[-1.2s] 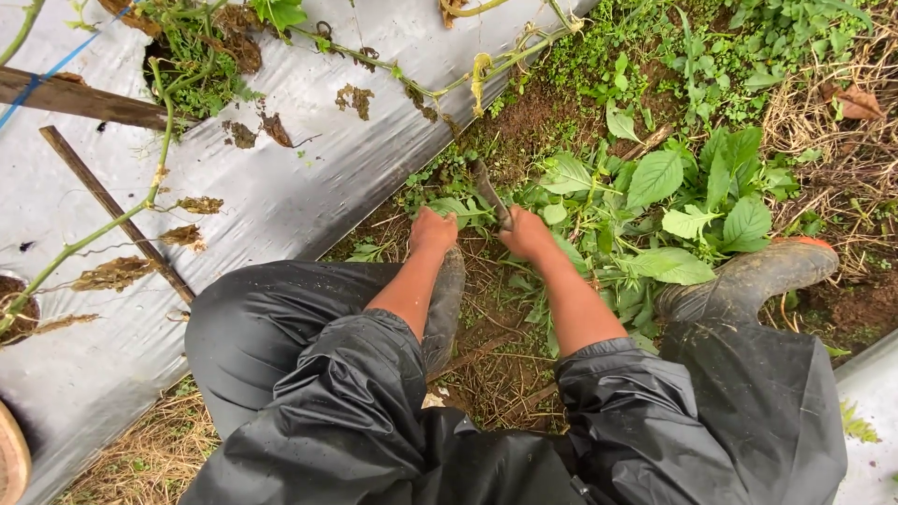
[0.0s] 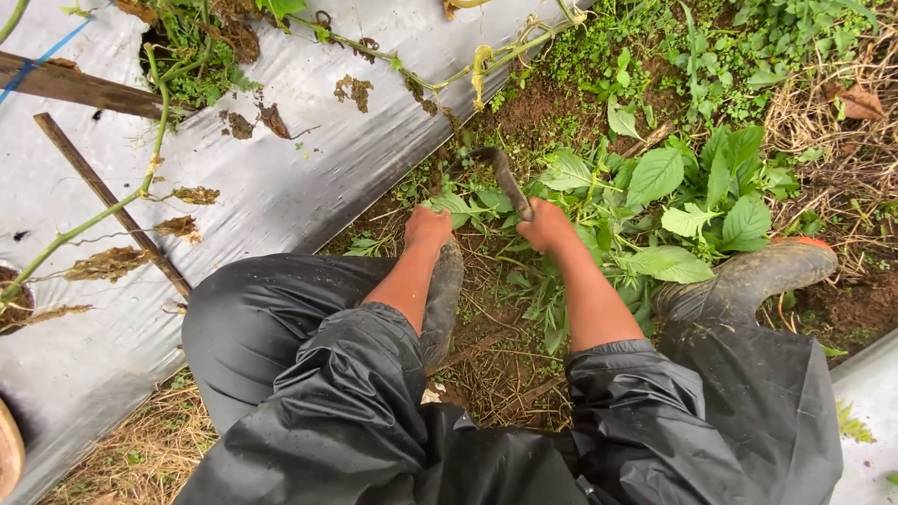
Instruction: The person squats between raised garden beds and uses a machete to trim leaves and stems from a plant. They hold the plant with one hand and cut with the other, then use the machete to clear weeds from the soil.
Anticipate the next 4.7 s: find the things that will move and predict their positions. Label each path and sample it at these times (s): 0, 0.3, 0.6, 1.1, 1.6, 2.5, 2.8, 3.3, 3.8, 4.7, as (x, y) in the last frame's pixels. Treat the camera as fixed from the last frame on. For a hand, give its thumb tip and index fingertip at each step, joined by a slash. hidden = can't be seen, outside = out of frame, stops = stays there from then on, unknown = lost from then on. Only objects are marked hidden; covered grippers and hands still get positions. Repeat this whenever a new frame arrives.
curved machete with wooden handle: (521, 205) (489, 207) (516, 193) (552, 181) (526, 198) (606, 176) (562, 202) (570, 173) (543, 178) (556, 222)
left hand: (447, 213)/(421, 213) (448, 211)/(422, 212) (449, 212)/(423, 213) (451, 212)/(426, 212) (453, 206)/(427, 203) (485, 217)/(477, 206) stops
right hand: (518, 228)/(525, 223) (490, 237)/(498, 228) (503, 223)/(514, 217) (535, 203)/(543, 200) (527, 220)/(531, 218) (589, 191)/(594, 188) (558, 229)/(559, 224) (558, 190)/(560, 191) (544, 208)/(543, 201) (554, 239)/(557, 231)

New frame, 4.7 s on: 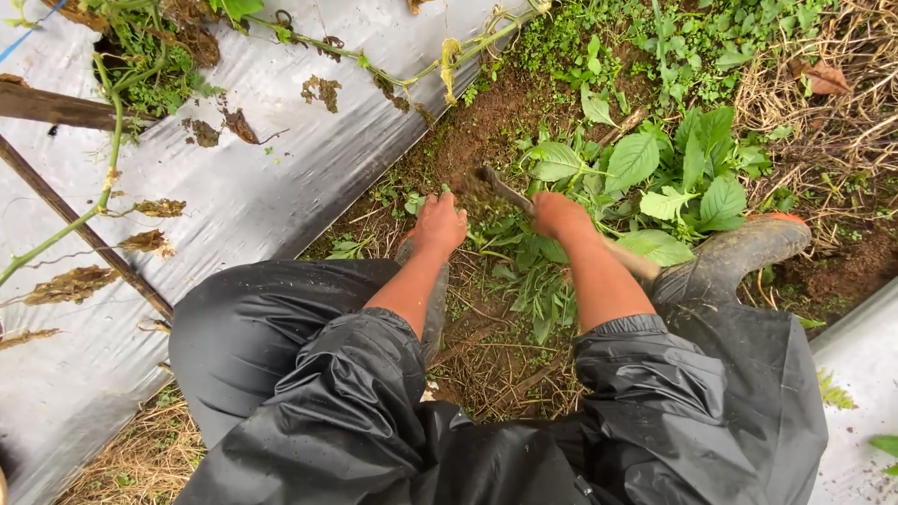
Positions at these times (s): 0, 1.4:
left hand: (461, 210)/(452, 205) (492, 225)/(496, 206)
right hand: (535, 229)/(537, 221) (551, 232)/(556, 233)

